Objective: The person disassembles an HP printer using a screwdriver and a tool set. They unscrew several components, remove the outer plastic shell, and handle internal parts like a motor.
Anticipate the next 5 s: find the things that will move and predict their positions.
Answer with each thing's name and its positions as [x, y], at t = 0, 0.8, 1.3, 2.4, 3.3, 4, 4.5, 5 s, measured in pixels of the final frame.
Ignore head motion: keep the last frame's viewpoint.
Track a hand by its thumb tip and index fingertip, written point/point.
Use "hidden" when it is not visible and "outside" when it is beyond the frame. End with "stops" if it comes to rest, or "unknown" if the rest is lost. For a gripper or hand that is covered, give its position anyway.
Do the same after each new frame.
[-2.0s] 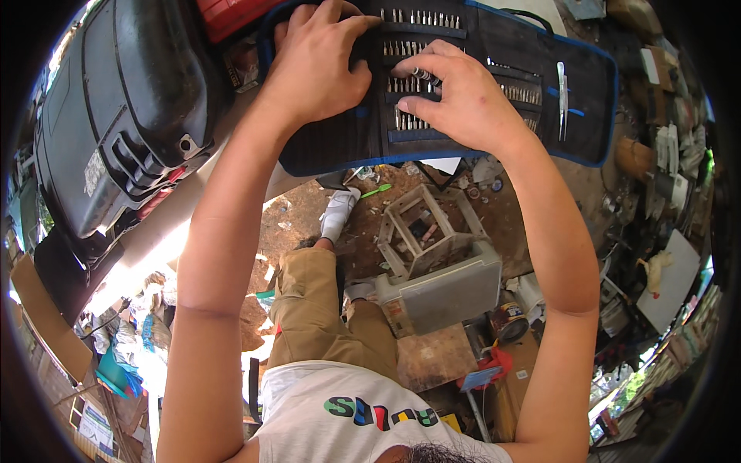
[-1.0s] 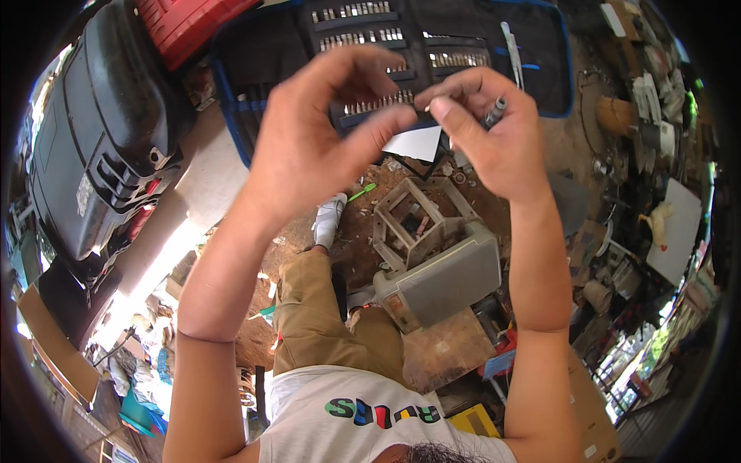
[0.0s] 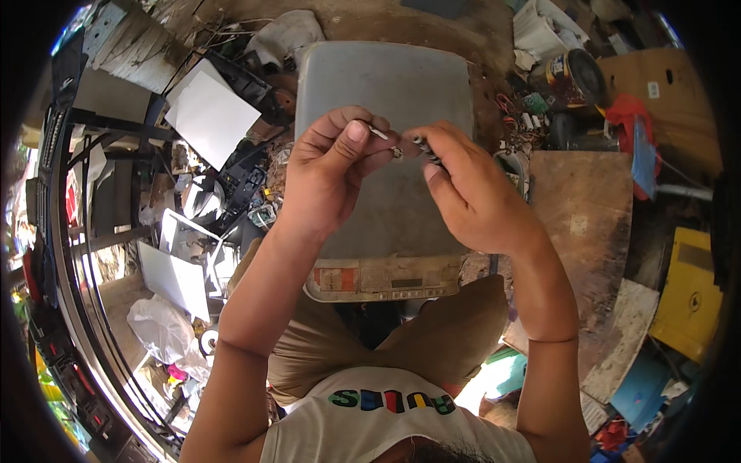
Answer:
grey HP printer: [386, 174] [386, 174] [386, 174] [386, 174] [412, 229] [375, 140] [382, 144] [382, 139]
blue-handled screwdriver: [431, 154] [437, 369] [418, 373] [480, 289] [578, 231] [571, 341] [581, 337] [578, 315]
small metal screwdriver bit: [377, 132] [402, 349] [395, 347] [502, 264] [610, 202] [572, 323] [579, 329] hidden
left hand: [346, 121]/[364, 113] [382, 348]/[393, 332] [384, 334]/[392, 320] [328, 275]/[301, 235] [366, 255]/[276, 170] [294, 118]/[247, 68] [316, 131]/[254, 68] [318, 130]/[251, 67]
right hand: [424, 172]/[410, 134] [417, 378]/[428, 354] [405, 374]/[423, 365] [465, 304]/[458, 291] [564, 254]/[554, 222] [566, 341]/[580, 345] [574, 338]/[585, 342] [567, 321]/[580, 324]

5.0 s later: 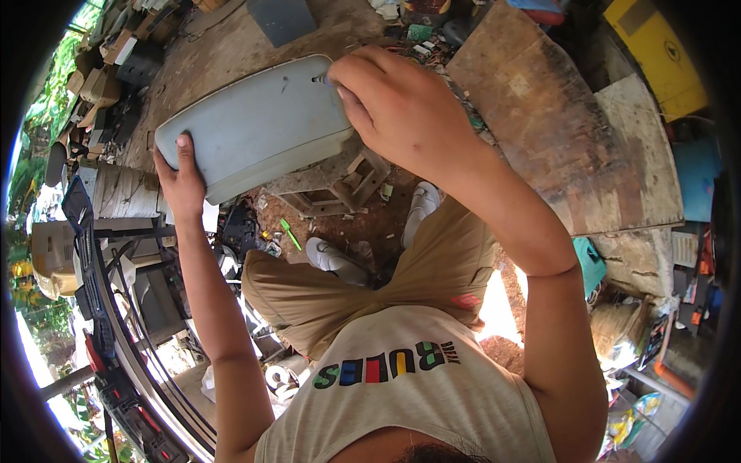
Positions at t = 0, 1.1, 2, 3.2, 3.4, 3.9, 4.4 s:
grey HP printer: [255, 127] [257, 106] [251, 100] [245, 84] [249, 74] stops
blue-handled screwdriver: [328, 79] [317, 39] [304, 28] [259, 6] [247, 16] outside outside
left hand: [182, 132]/[164, 135] [184, 109]/[165, 114] [178, 98]/[155, 113] [166, 83]/[154, 96] stops
right hand: [348, 92]/[344, 80] [333, 33]/[363, 34] [329, 25]/[323, 10] outside [245, 13]/[227, 1] outside [263, 2]/outside

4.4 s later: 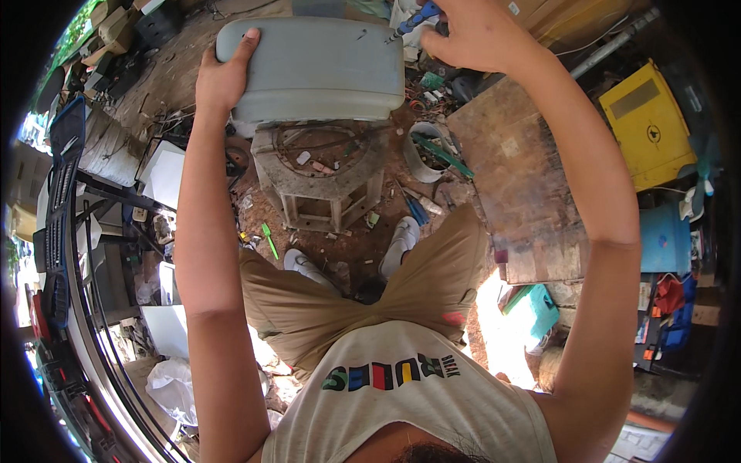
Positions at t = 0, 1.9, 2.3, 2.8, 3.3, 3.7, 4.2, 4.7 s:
grey HP printer: [314, 69] [325, 83] [322, 81] [314, 79] [327, 71] [332, 70] [324, 70] [324, 72]
blue-handled screwdriver: [421, 16] [258, 30] [253, 31] [227, 37] [254, 15] [230, 39] [233, 25] [226, 34]
left hand: [255, 32]/[216, 47] [280, 58]/[224, 59] [282, 58]/[223, 58] [279, 52]/[227, 54] [282, 49]/[230, 52] [286, 42]/[234, 47] [277, 47]/[227, 51] [278, 48]/[227, 52]
right hand: [421, 22]/outside [269, 28]/[259, 21] [263, 27]/[253, 23] [256, 24]/[266, 6] [239, 9]/[280, 7] [248, 16]/[248, 8] [242, 11]/outside [229, 33]/[224, 18]

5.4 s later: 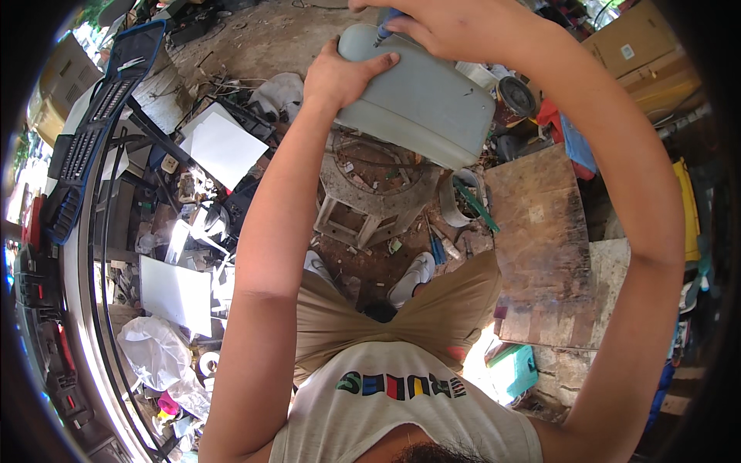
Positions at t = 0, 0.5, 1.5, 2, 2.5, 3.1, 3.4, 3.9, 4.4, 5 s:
grey HP printer: [416, 100] [415, 100] [402, 118] [387, 174] [372, 173] [377, 169] [377, 169] [377, 169] [377, 169] [370, 174]
blue-handled screwdriver: [388, 23] [404, 17] [510, 167] [487, 220] [435, 216] [431, 246] [427, 253] [425, 251] [464, 152] hidden
small metal screwdriver bit: hidden hidden [472, 133] [447, 165] [430, 186] [396, 230] [395, 233] [413, 227] [472, 127] hidden
right hand: [401, 26]/[374, 4] [407, 26]/[391, 6] [518, 170]/[519, 158] [491, 221]/[485, 210] [435, 227]/[435, 221] [434, 253]/[436, 242] [429, 260]/[430, 248] [427, 258]/[428, 246] [453, 147]/[443, 154] [418, 91]/[408, 99]

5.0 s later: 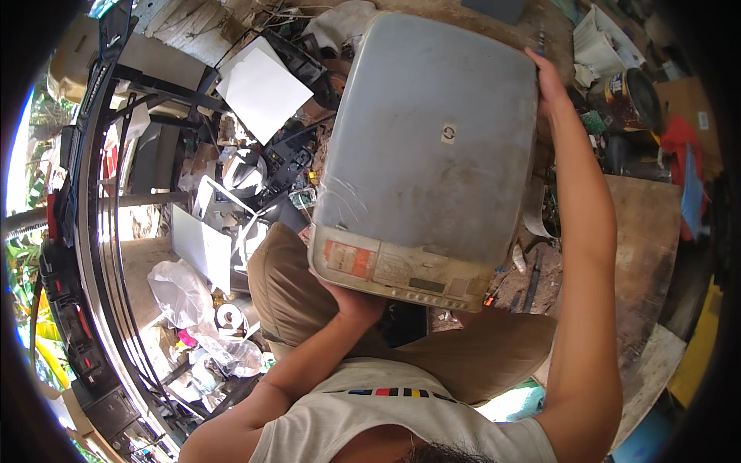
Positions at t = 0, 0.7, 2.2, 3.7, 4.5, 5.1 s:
grey HP printer: [431, 162] [461, 130] [458, 143] [588, 181] [612, 180] [623, 148]
left hand: [310, 267]/[344, 235] outside/[380, 20] [483, 275]/[428, 232] outside outside outside
right hand: [528, 51]/[511, 58] [546, 257]/[538, 237] [572, 148]/[553, 136] [697, 308]/[716, 262] unknown

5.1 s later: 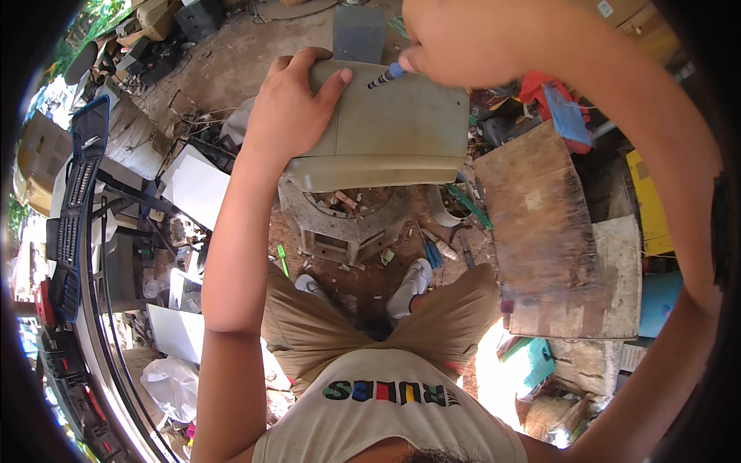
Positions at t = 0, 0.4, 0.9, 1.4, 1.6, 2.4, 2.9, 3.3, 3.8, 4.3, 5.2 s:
grey HP printer: [380, 125] [369, 117] [372, 116] [380, 126] [375, 126] [388, 137] [387, 136] [385, 133] [388, 128] [398, 121] [400, 126]
blue-handled screwdriver: [395, 71] [388, 52] [399, 54] [403, 64] [402, 59] [423, 49] [425, 58] [418, 52] [427, 60] [536, 76] [496, 84]
small metal screwdriver bit: hidden hidden hidden hidden hidden hidden hidden hidden [394, 88] [474, 73] hidden
left hand: [347, 74]/[324, 54] [345, 65]/[319, 45] [347, 61]/[324, 45] [343, 68]/[319, 50] [339, 68]/[320, 46] [368, 120]/[348, 60] [374, 115]/[351, 57] [365, 100]/[350, 60] [364, 95]/[358, 60] [367, 79]/[348, 68] [379, 136]/[367, 56]
right hand: [443, 69]/[452, 56] [404, 50]/[394, 37] [416, 54]/[411, 38] [418, 61]/[414, 47] [421, 53]/[421, 38] [421, 60]/[410, 31] [412, 34]/[402, 8] [417, 64]/[414, 41] [440, 62]/[436, 53] [538, 84]/[539, 74] [504, 79]/[505, 76]

